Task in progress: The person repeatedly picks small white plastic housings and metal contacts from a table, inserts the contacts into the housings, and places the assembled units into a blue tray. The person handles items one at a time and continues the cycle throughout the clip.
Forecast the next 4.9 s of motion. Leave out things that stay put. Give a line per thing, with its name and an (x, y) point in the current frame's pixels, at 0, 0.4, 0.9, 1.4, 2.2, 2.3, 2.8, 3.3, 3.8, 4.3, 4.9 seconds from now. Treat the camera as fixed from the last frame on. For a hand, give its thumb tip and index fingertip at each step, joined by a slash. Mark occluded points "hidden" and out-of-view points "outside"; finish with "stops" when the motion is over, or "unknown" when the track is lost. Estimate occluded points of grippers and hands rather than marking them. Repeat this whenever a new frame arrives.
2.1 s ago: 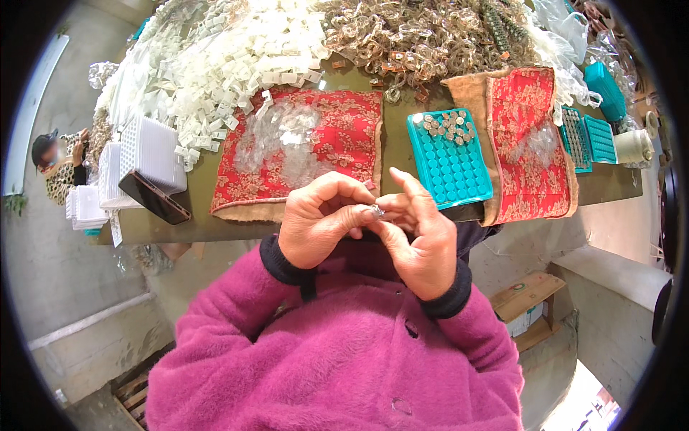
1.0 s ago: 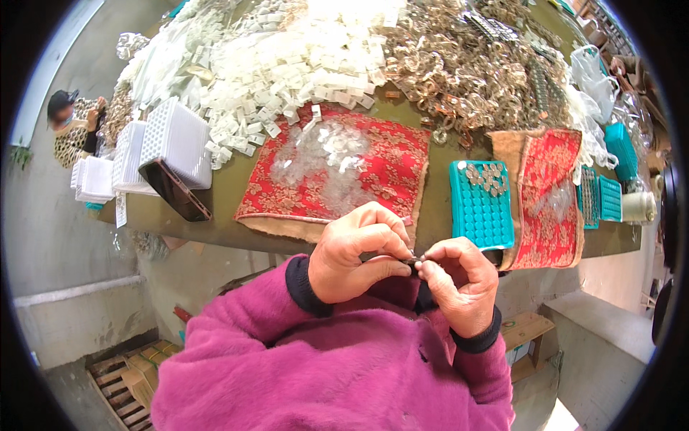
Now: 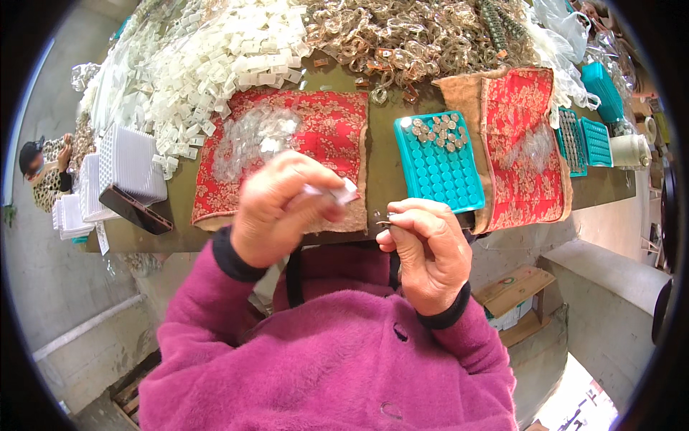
clear chain-link LED piece with metal contacts: (388, 224) (391, 233) (385, 240) (386, 233) (385, 232) (385, 232) (394, 241) (395, 236) (417, 259) (419, 211) (408, 221)
white hinged plastic housing: (336, 193) (369, 231) (373, 227) (375, 224) (373, 221) (372, 217) (374, 218) (382, 235) (379, 207) (388, 187) (383, 198)
left hand: (334, 204)/(338, 188) (373, 236)/(377, 216) (369, 235)/(376, 214) (364, 222)/(369, 207) (371, 236)/(380, 205) (372, 231)/(380, 202) (375, 230)/(378, 200) (380, 240)/(384, 219) (377, 215)/(389, 201) (390, 199)/(402, 184) (391, 209)/(399, 194)
right hand: (394, 229)/(395, 217) (394, 241)/(402, 226) (392, 241)/(396, 229) (393, 233)/(396, 220) (389, 236)/(389, 221) (391, 236)/(390, 220) (398, 233)/(403, 228) (397, 237)/(408, 233) (418, 235)/(425, 224) (449, 163)/(454, 146) (458, 164)/(459, 146)

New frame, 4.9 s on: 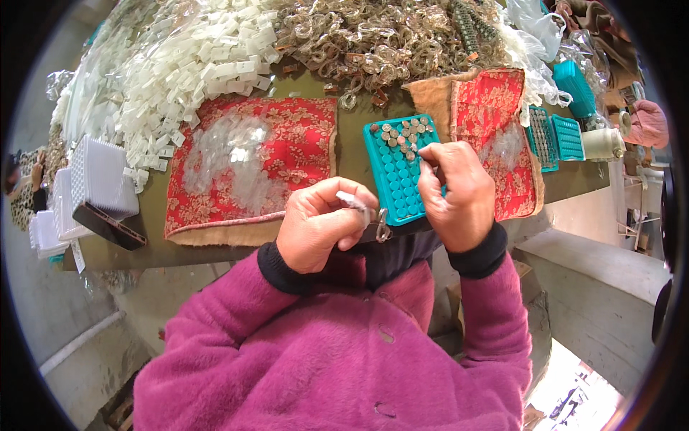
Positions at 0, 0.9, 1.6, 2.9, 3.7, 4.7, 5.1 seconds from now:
clear chain-link LED piece with metal contacts: (381, 225) (383, 240) (381, 239) (365, 246) (371, 227) (384, 288) (382, 269)
white hinged plastic housing: (355, 204) (366, 203) (378, 214) (361, 214) (365, 208) (369, 254) (368, 261)
small stack of silver button cells: (422, 157) (428, 168) (395, 227) (399, 214) (374, 221) hidden hidden
left hand: (363, 215)/(371, 199) (369, 229)/(378, 203) (373, 237)/(379, 210) (357, 229)/(367, 216) (365, 233)/(367, 196) (370, 274)/(375, 238) (363, 276)/(360, 240)
right hand: (429, 166)/(429, 149) (434, 177)/(434, 161) (403, 228)/(406, 210) (404, 212)/(407, 210) (383, 221)/(379, 229) (382, 261)/(371, 268) (376, 275)/(382, 268)

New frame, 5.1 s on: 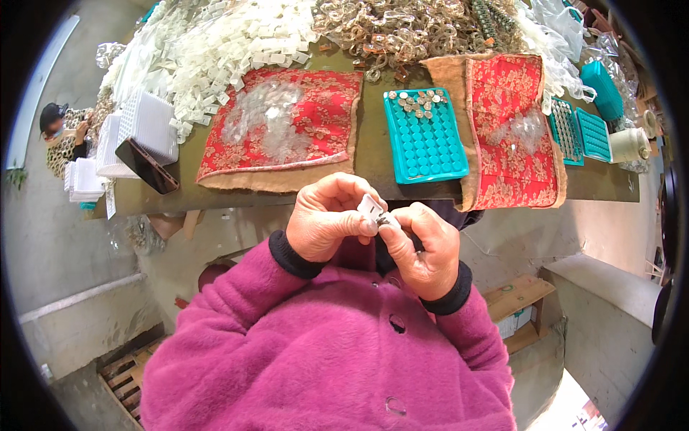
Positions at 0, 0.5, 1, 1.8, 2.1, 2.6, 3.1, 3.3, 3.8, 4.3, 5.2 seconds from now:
clear chain-link LED piece with metal contacts: (388, 222) (374, 234) (344, 230) (336, 230) (334, 236) (328, 227) (301, 201) (305, 198) (297, 212) (290, 217) (307, 226)
white hinged plastic housing: (375, 212) (354, 209) (331, 200) (323, 198) (318, 210) (315, 201) (291, 181) (294, 178) (311, 182) (321, 191) (342, 203)
small clear plastic tab: hidden hidden hidden hidden hidden hidden hidden (330, 147) (323, 178) (330, 188) (349, 202)
left hand: (367, 225)/(369, 190) (342, 218)/(346, 193) (331, 213)/(328, 186) (324, 212)/(322, 186) (318, 227)/(311, 203) (317, 212)/(307, 188) (291, 194)/(287, 173) (294, 193)/(282, 166) (311, 195)/(316, 165) (307, 186)/(321, 172) (334, 198)/(345, 192)
right hand: (381, 229)/(388, 223) (366, 201)/(356, 219) (333, 203)/(337, 211) (324, 201)/(333, 213) (321, 212)/(327, 221) (318, 200)/(321, 210) (331, 146)/(330, 137) (335, 152)/(335, 143) (330, 181)/(330, 176) (340, 196)/(338, 186) (357, 208)/(359, 200)

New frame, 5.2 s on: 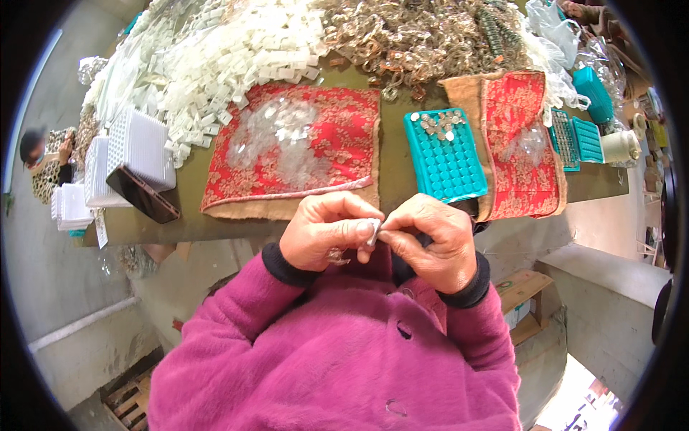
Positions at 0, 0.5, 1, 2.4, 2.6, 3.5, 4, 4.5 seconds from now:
clear chain-link LED piece with metal contacts: (338, 256) (306, 192) hidden hidden hidden hidden hidden hidden
white hinged plastic housing: (372, 231) (311, 149) hidden hidden hidden hidden hidden hidden
clear chain-link LED piece with metal contacts: hidden hidden hidden (385, 207) (388, 209) (392, 215) (389, 219) (420, 210)
white hinged plastic housing: hidden hidden hidden hidden hidden hidden (289, 78) (339, 171)
left hand: (364, 226)/(374, 219) (291, 143)/(304, 129) (339, 71)/(341, 63) (360, 214)/(360, 195) (362, 218)/(368, 203) (355, 217)/(367, 200) (276, 82)/(276, 67) (332, 179)/(330, 162)
right hand: (387, 234)/(390, 227) (385, 217)/(388, 207) (360, 226)/(361, 219) (382, 215)/(390, 201) (383, 220)/(387, 208) (379, 221)/(382, 200) (375, 225)/(379, 213) (401, 214)/(409, 203)

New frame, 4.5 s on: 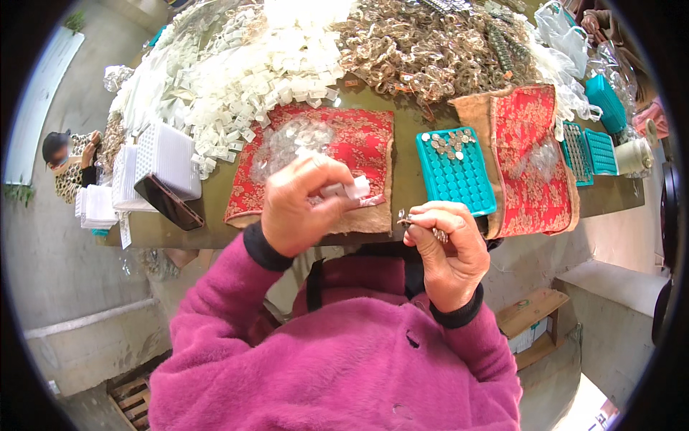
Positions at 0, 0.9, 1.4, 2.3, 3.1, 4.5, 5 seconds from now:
clear chain-link LED piece with metal contacts: (427, 227) (420, 236) (417, 238) (440, 225) (438, 211) (438, 232) (426, 242)
white hinged plastic housing: (353, 189) (380, 224) (382, 214) (398, 219) (410, 195) (427, 203) (416, 204)
small stack of silver button cells: hidden hidden hidden hidden (452, 162) (447, 223) (441, 234)
left hand: (347, 197)/(344, 181) (395, 239)/(393, 210) (391, 232)/(393, 203) (402, 232)/(409, 209) (413, 208)/(422, 197) (428, 231)/(432, 208) (411, 225)/(423, 214)
right hand: (409, 230)/(417, 220) (403, 234)/(411, 222) (410, 232)/(411, 218) (426, 229)/(424, 231) (452, 175)/(454, 144) (450, 223)/(449, 220) (444, 232)/(442, 224)

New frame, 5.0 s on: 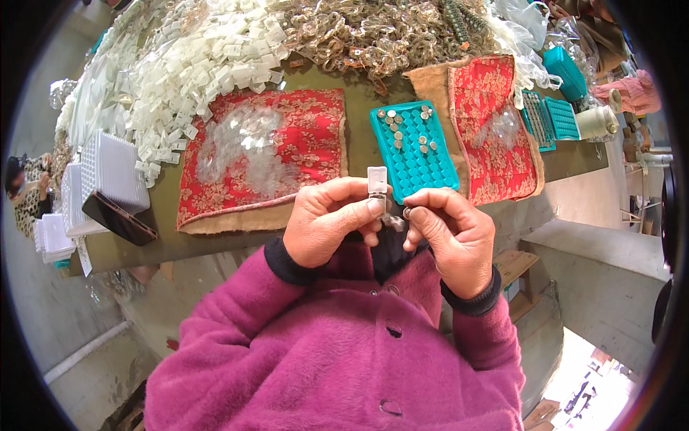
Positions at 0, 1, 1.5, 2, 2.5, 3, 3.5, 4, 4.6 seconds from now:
clear chain-link LED piece with metal contacts: (393, 222) (358, 252) (372, 247) (359, 254) (298, 226) (279, 217) (248, 204) (227, 190) (302, 233)
white hinged plastic housing: (377, 183) (353, 213) (336, 216) (339, 223) (273, 209) (255, 198) (238, 183) (271, 187) (331, 194)
small stack of silver button cells: (408, 212) (364, 224) (342, 218) hidden hidden hidden hidden hidden hidden
left hand: (375, 207)/(386, 193) (360, 232)/(361, 204) (327, 225)/(325, 193) (338, 234)/(336, 208) (269, 216)/(263, 203) (250, 196)/(248, 185) (237, 192)/(237, 180) (242, 147)/(248, 134) (309, 188)/(327, 172)
right hand: (411, 210)/(408, 202) (364, 221)/(358, 224) (346, 206)/(338, 221) (342, 224)/(344, 228) (300, 180)/(301, 170) (290, 167)/(293, 157) (260, 155)/(271, 142) (267, 145)/(279, 133) (346, 195)/(354, 190)

